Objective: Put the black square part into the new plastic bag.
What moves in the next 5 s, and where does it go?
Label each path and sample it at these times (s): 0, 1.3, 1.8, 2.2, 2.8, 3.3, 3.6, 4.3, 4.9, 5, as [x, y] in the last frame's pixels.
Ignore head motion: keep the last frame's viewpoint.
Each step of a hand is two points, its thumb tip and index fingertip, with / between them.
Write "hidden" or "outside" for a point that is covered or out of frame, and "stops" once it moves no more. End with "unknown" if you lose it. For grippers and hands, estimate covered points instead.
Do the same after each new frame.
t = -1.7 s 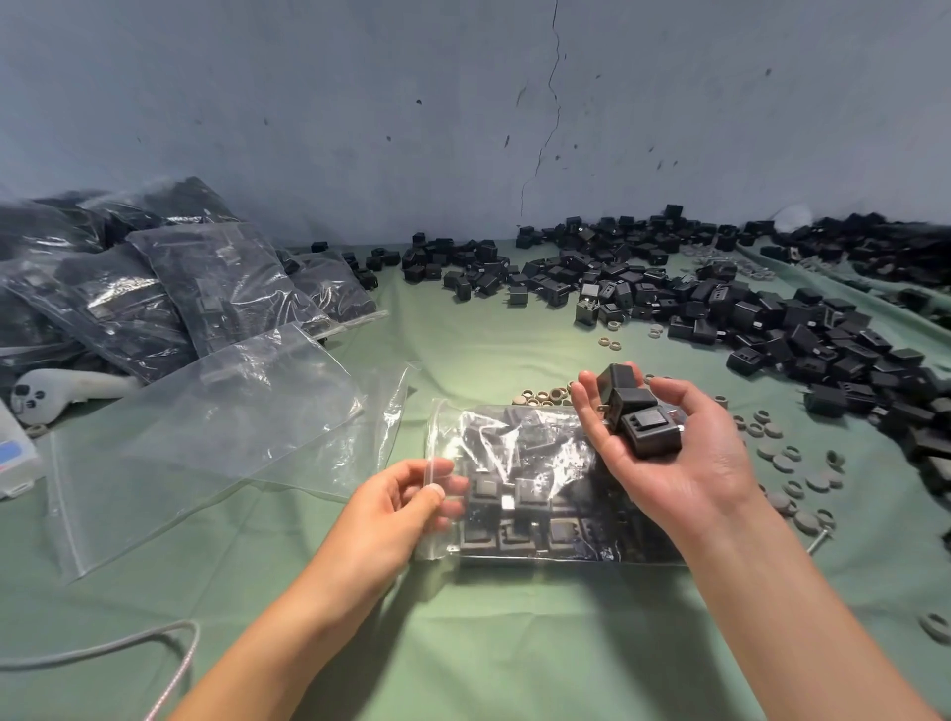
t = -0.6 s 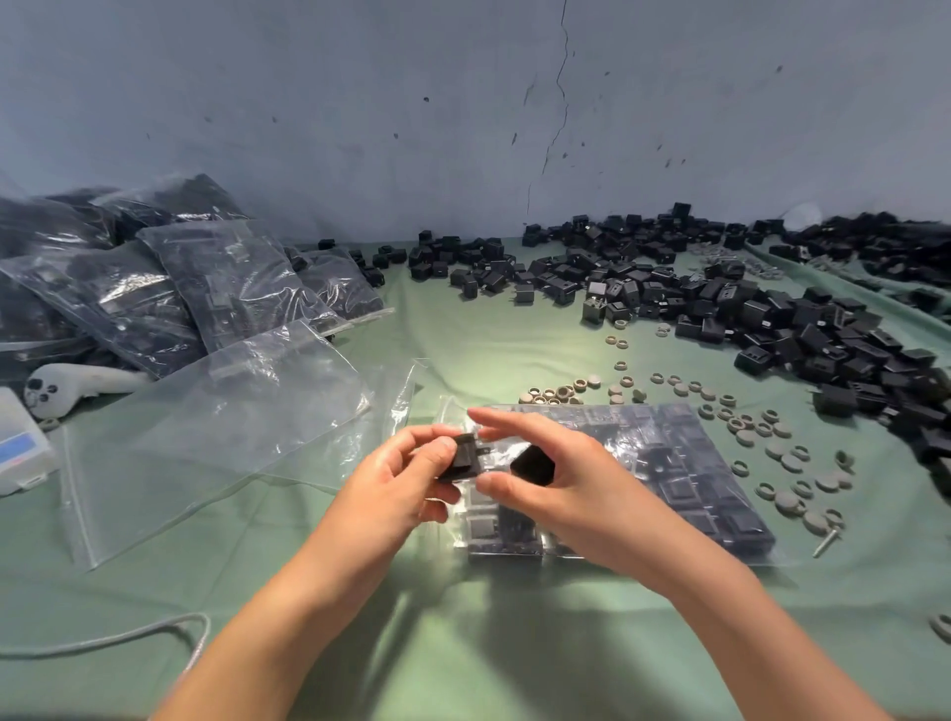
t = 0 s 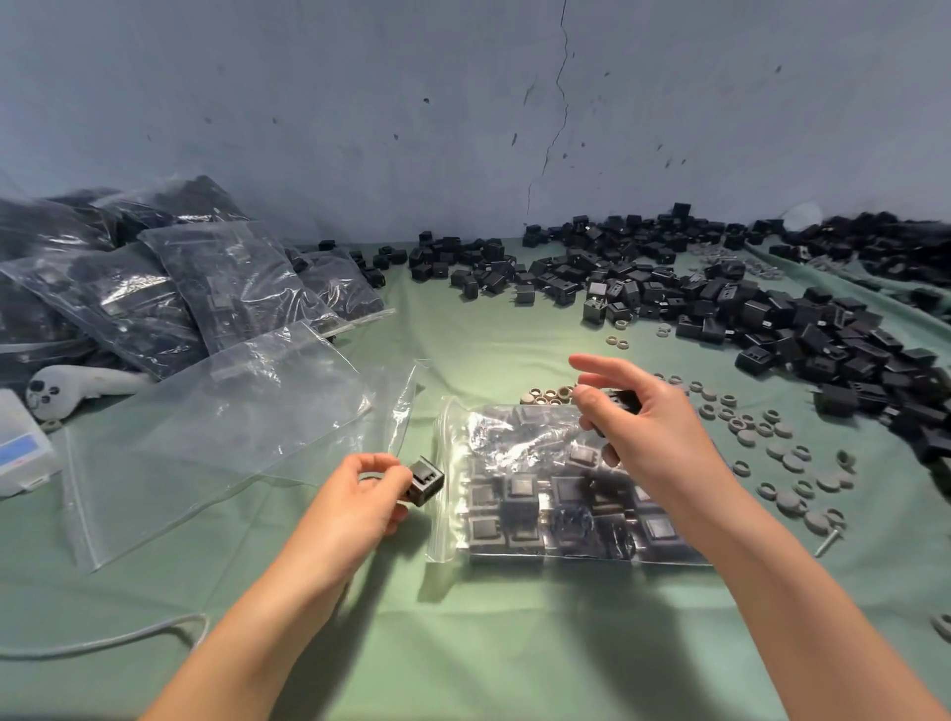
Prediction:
black square part: [423, 480] [517, 489] [532, 485] [532, 485] [532, 485] [532, 485] [532, 485] [532, 485] hidden hidden
black square part: [627, 401] [616, 415] [537, 426] [500, 477] [432, 472] [481, 501] [486, 494] [495, 478] [520, 493] [514, 494]
black square part: hidden [639, 454] [595, 480] [617, 463] [646, 440] [643, 440] [656, 430] [636, 441] [617, 450] [614, 452]
left hand: [404, 469]/[404, 464] [459, 485]/[466, 482] [437, 431]/[441, 408] [489, 479]/[505, 458] [432, 485]/[437, 470] [475, 493]/[469, 506] [470, 496]/[474, 513] [457, 491]/[474, 468] [463, 475]/[471, 462] [447, 457]/[433, 427]
right hand: [577, 387]/[569, 351] [600, 378]/[586, 372] [525, 415]/[523, 385] [482, 455]/[480, 390] [628, 374]/[606, 369] [625, 381]/[607, 372] [644, 377]/[628, 366] [577, 415]/[562, 416] [575, 396]/[548, 395] [588, 380]/[554, 372]

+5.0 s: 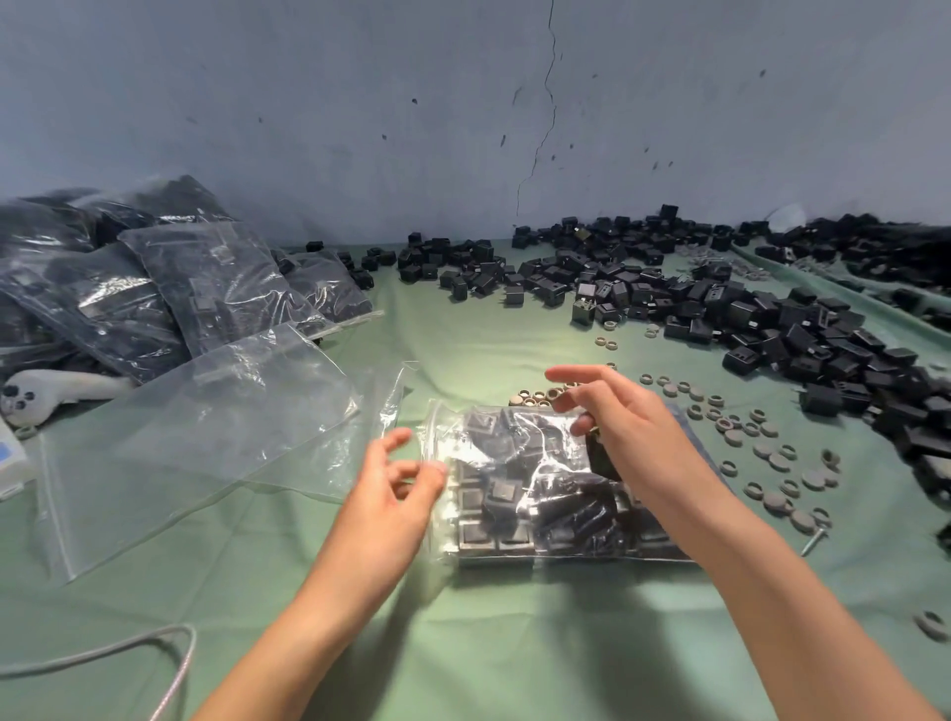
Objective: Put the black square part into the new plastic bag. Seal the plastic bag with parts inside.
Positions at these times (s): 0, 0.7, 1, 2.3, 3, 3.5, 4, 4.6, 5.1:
clear zip bag filled with black parts: [580, 486] [580, 486] [584, 483] [588, 484] [587, 486] [642, 459] [586, 265] [545, 427] [546, 426]
black square part: [602, 453] [408, 437] [405, 481] [468, 503] hidden hidden hidden hidden hidden
left hand: [435, 460]/[420, 430] [396, 439]/[400, 418] [403, 487]/[409, 464] [457, 487]/[441, 456] [405, 426]/[411, 436] [445, 361]/[443, 369] [467, 52]/[482, 55] [462, 492]/[469, 527] [464, 496]/[479, 530]
right hand: [576, 381]/[542, 373] [492, 404]/[476, 374] [554, 420]/[542, 391] [501, 459]/[495, 434] [440, 578]/[465, 472] [544, 442]/[533, 434] [733, 81]/[718, 90] [662, 487]/[645, 484] [482, 493]/[472, 519]

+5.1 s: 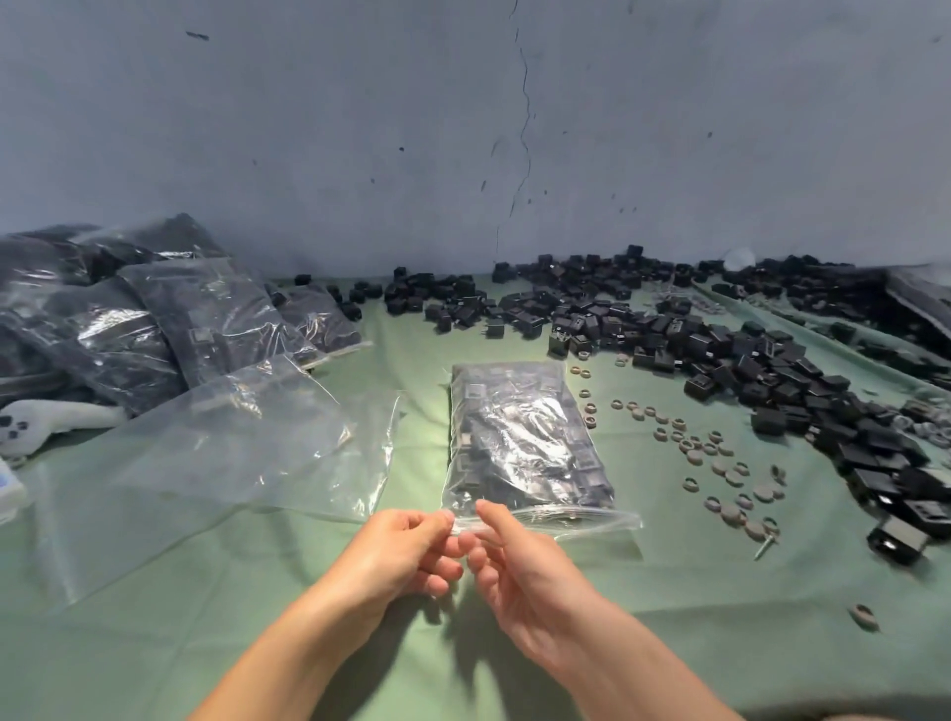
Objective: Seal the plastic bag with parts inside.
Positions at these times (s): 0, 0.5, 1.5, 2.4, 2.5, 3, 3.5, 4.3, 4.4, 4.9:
left hand: [452, 513]/[466, 544] [464, 510]/[467, 539] [466, 506]/[470, 526] [459, 501]/[457, 523] [461, 501]/[461, 524] [504, 518]/[510, 535] [540, 512]/[545, 537] [569, 519]/[579, 538] stops
right hand: [470, 508]/[461, 532] [467, 513]/[451, 534] [469, 504]/[458, 522] [509, 511]/[506, 521] [509, 511]/[510, 518] [521, 511]/[507, 535] [610, 516]/[592, 522] [596, 523]/[585, 539] stops

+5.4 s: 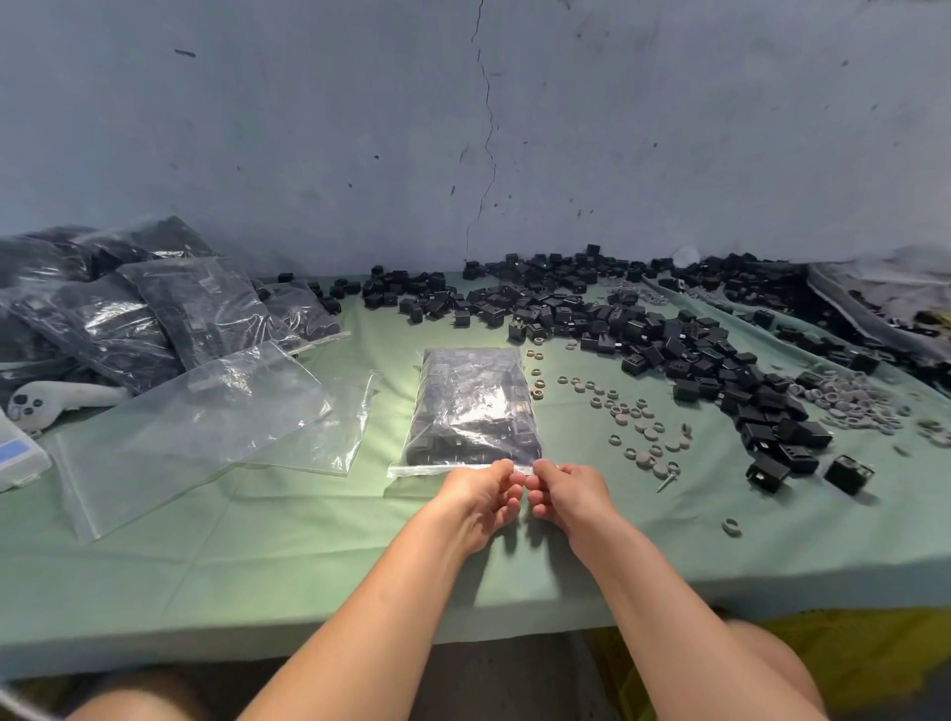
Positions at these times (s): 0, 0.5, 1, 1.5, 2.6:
left hand: [515, 466]/[522, 477] [519, 468]/[525, 470] [394, 469]/[406, 482] [456, 470]/[466, 477] [381, 429]/[404, 449]
right hand: [534, 473]/[529, 482] [533, 466]/[530, 479] [525, 455]/[515, 481] [491, 466]/[481, 481] [461, 473]/[457, 476]

